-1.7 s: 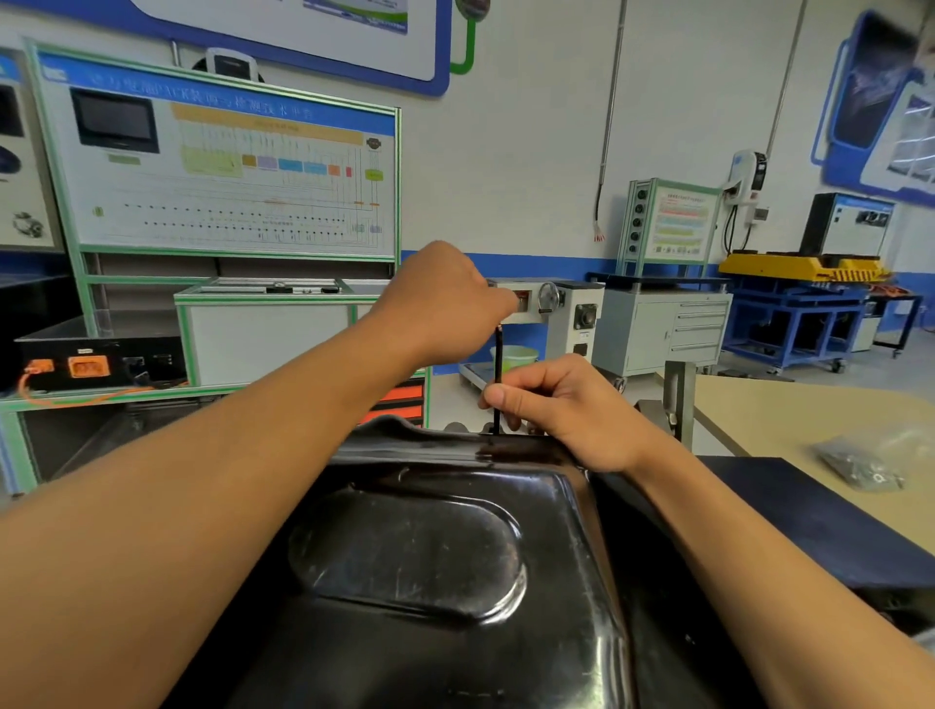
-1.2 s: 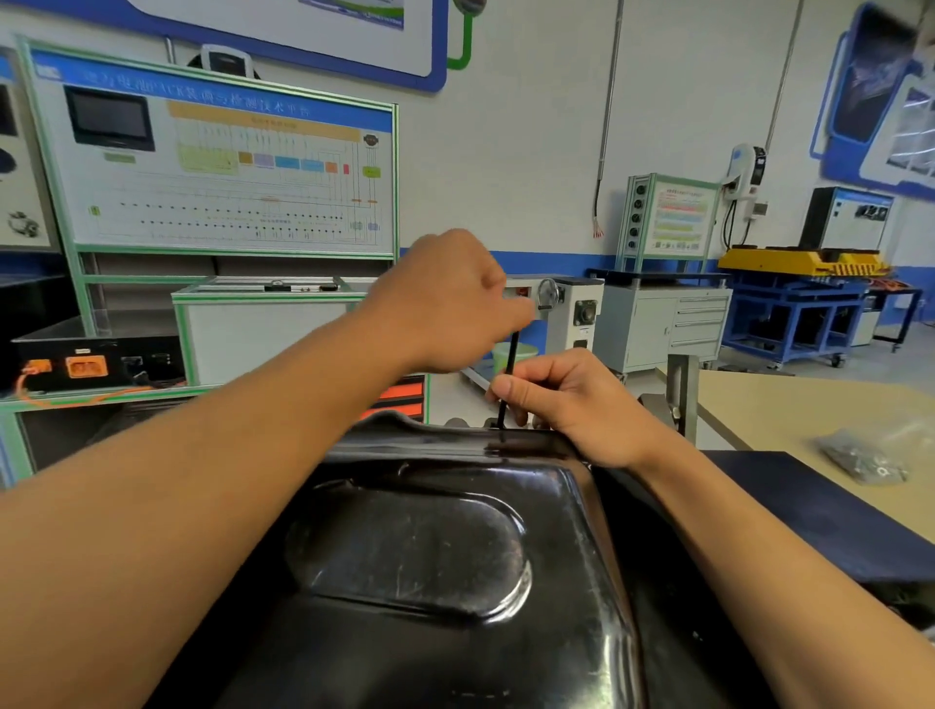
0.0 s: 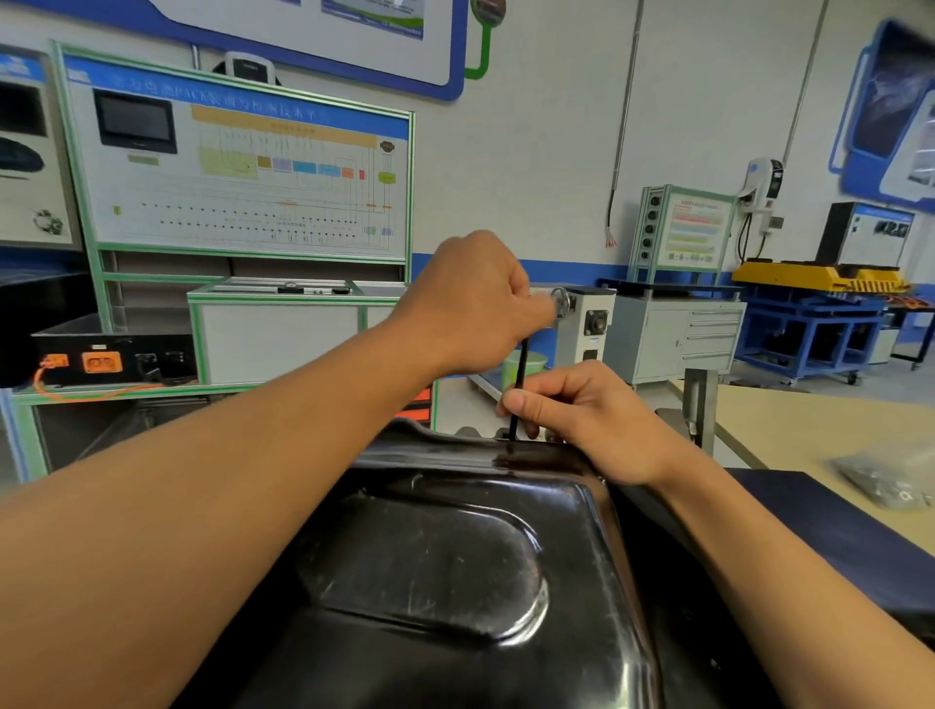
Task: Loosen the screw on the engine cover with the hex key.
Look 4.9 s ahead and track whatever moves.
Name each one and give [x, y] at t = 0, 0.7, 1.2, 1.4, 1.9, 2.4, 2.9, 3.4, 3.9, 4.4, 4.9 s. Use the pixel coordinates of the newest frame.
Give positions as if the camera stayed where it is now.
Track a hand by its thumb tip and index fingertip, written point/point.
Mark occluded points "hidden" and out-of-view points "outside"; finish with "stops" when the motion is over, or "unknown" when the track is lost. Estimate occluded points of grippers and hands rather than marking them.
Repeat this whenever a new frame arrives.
left hand: [543, 304]/[504, 338] [544, 319]/[492, 333] [569, 343]/[566, 347] [594, 324]/[519, 338] [549, 304]/[544, 334] [560, 303]/[501, 336] [574, 338]/[534, 344] [507, 305]/[532, 313] [543, 313]/[570, 319] [587, 321]/[520, 341] [511, 299]/[525, 316]
right hand: [507, 395]/[495, 418] [512, 391]/[508, 424] [507, 389]/[515, 426] [505, 390]/[499, 423] [507, 393]/[500, 423] [513, 386]/[510, 422] [503, 394]/[490, 421] stops

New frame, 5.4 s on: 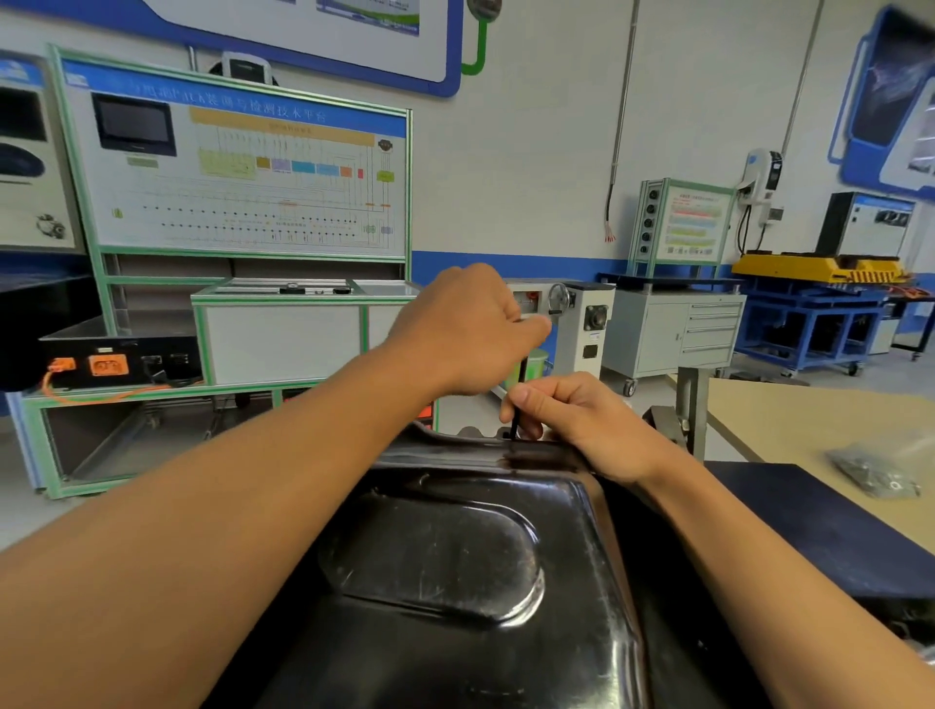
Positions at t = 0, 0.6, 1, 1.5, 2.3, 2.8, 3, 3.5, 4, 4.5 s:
left hand: [543, 317]/[481, 359] [546, 322]/[553, 335] [545, 327]/[552, 343] [524, 298]/[501, 328] [523, 324]/[495, 327] [528, 324]/[502, 324] [530, 320]/[502, 322] [540, 325]/[501, 327] [539, 346]/[499, 337] [547, 334]/[525, 368]
right hand: [512, 384]/[499, 423] [511, 384]/[497, 423] [512, 387]/[498, 425] [514, 384]/[502, 429] [506, 386]/[498, 435] [505, 395]/[526, 435] [502, 401]/[522, 438] [506, 412]/[497, 433] [502, 422]/[503, 443] [499, 435]/[505, 447]

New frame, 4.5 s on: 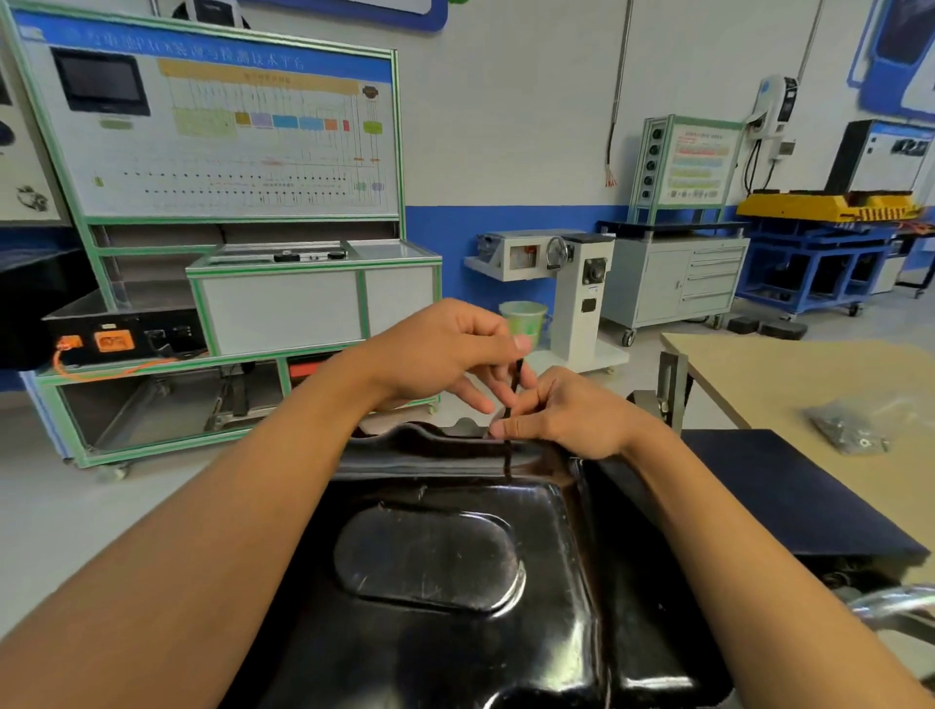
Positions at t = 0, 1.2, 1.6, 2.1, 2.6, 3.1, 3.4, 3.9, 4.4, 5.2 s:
black L-shaped hex key: [516, 377] [501, 374] [507, 380] [512, 391] [506, 381] [513, 379] [519, 376] [504, 375] [508, 389] [531, 349]
left hand: [531, 347]/[510, 382] [490, 337]/[518, 330] [535, 340]/[534, 337] [523, 353]/[543, 364] [509, 321]/[478, 358] [531, 334]/[464, 361] [543, 329]/[525, 348] [500, 314]/[471, 347] [555, 359]/[526, 385] [532, 310]/[521, 338]
right hand: [491, 430]/[498, 438] [496, 411]/[489, 412] [497, 403]/[487, 402] [499, 408]/[490, 410] [496, 409]/[484, 406] [496, 405]/[488, 416] [498, 408]/[487, 412] [497, 408]/[485, 411] [499, 408]/[489, 415] [544, 398]/[542, 386]

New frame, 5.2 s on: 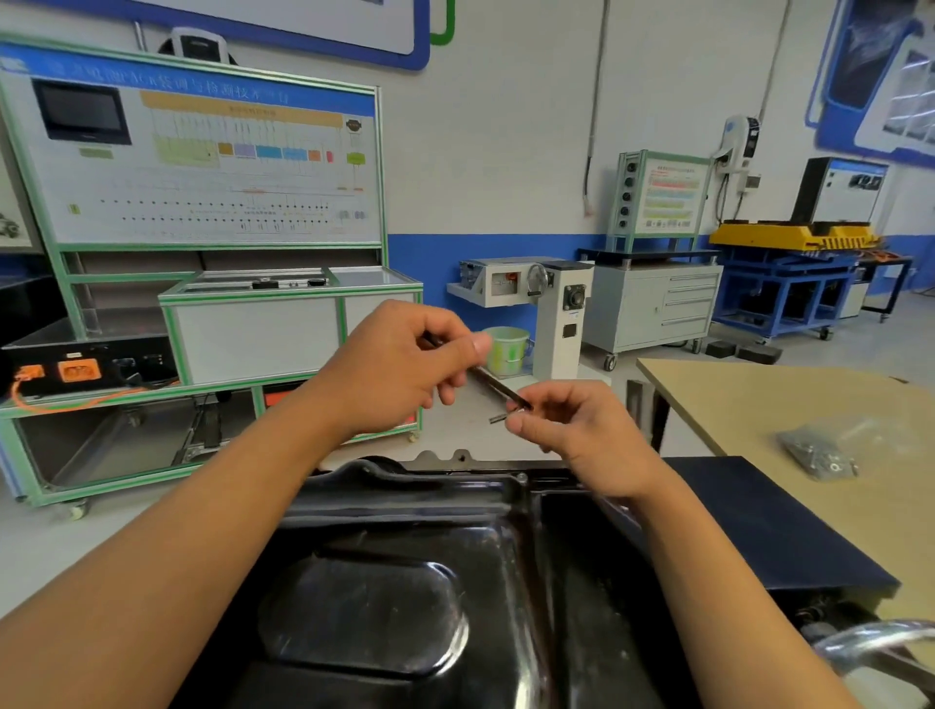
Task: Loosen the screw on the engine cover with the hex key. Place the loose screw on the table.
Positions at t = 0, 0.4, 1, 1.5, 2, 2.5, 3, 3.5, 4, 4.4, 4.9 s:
black L-shaped hex key: [488, 379] outside outside outside [560, 305] [382, 418] [425, 406] [398, 428] [395, 441] [391, 424] [394, 427]
small metal screw: [503, 417] outside outside outside hidden hidden hidden hidden hidden hidden hidden
left hand: [488, 339]/[477, 368] outside outside outside [664, 158]/[636, 262] [403, 381]/[433, 380] [415, 399]/[435, 391] [415, 399]/[422, 406] [417, 401]/[413, 424] [395, 386]/[403, 422] [406, 384]/[353, 423]
right hand: [506, 429]/[504, 416] outside outside outside [514, 358]/[529, 390] [393, 437]/[401, 452] [402, 446]/[406, 460] [400, 451]/[400, 468] [395, 462]/[388, 469] [380, 456]/[384, 464] [391, 443]/[394, 453]

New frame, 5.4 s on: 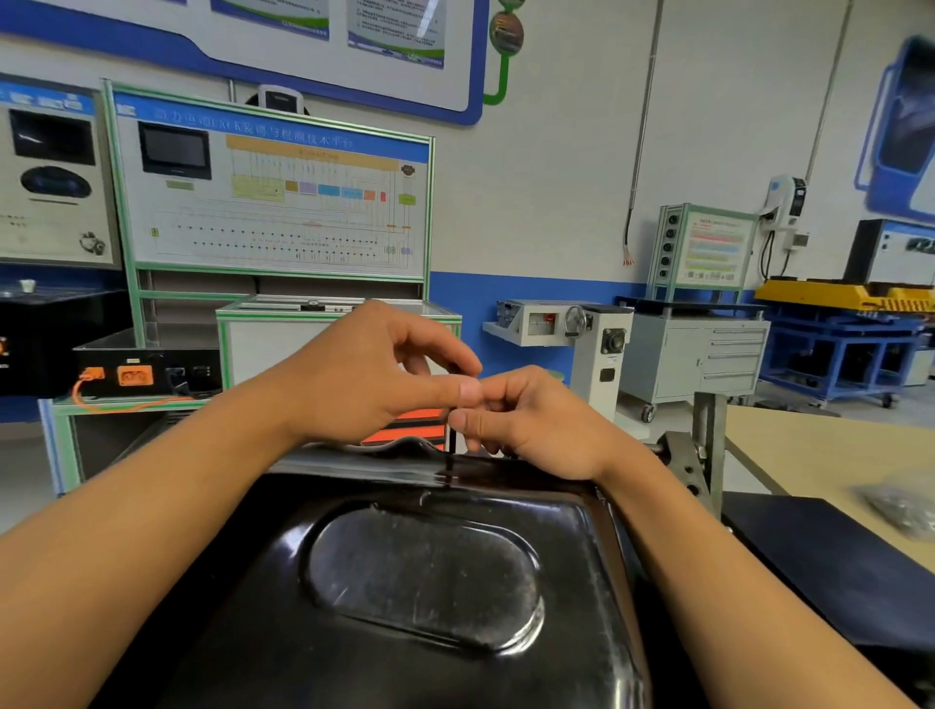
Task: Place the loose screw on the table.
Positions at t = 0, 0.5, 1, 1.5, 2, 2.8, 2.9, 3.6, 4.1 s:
black L-shaped hex key: [449, 424] [470, 395] [456, 445] [463, 414] [461, 395] [476, 398] [473, 393] [466, 394] [466, 402]
left hand: [482, 390]/[482, 373] [424, 364]/[449, 355] [466, 348]/[498, 343] [485, 371]/[504, 380] [444, 339]/[426, 388] [487, 435]/[508, 396] [480, 423]/[498, 399] [451, 333]/[445, 373] [488, 377]/[506, 351]
right hand: [450, 418]/[455, 438] [436, 423]/[458, 452] [427, 424]/[464, 453] [450, 433]/[469, 457] [432, 427]/[450, 459] [443, 438]/[476, 460] [444, 435]/[463, 459] [434, 427]/[460, 459] [439, 430]/[465, 457]

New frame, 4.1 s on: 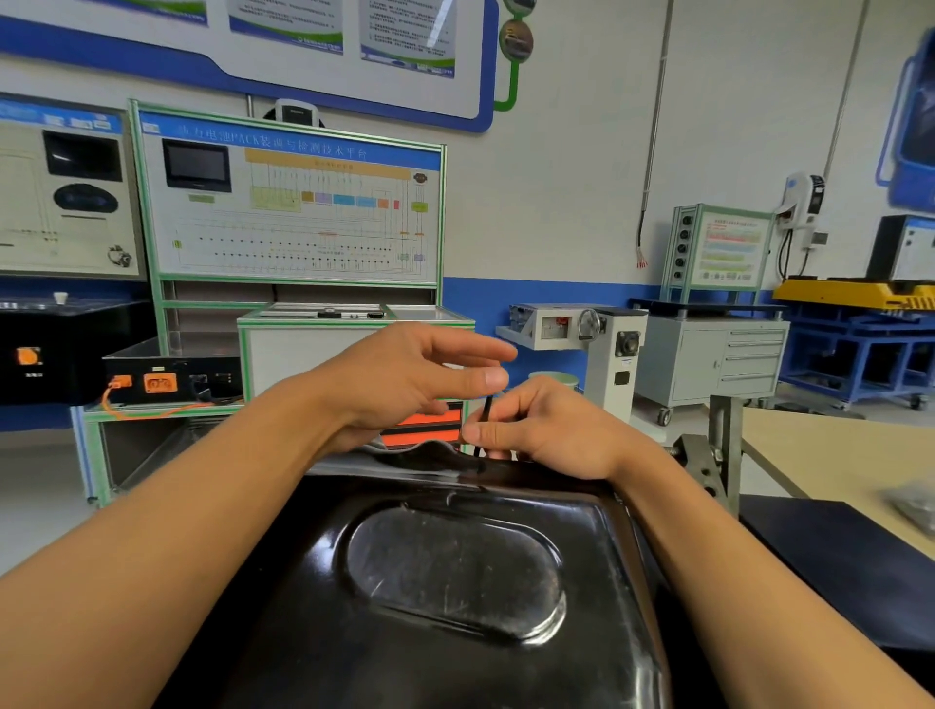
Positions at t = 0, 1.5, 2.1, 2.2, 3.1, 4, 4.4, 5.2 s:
left hand: [509, 383]/[525, 358] [491, 357]/[511, 355] [449, 345]/[442, 375] [457, 351]/[473, 363] [448, 351]/[473, 343] [505, 373]/[500, 370] [485, 353]/[499, 346] [489, 330]/[489, 343]
right hand: [460, 433]/[487, 460] [466, 432]/[492, 455] [460, 433]/[467, 448] [462, 432]/[477, 456] [455, 435]/[463, 458] [459, 435]/[477, 455] [462, 434]/[477, 459] [459, 439]/[453, 449]

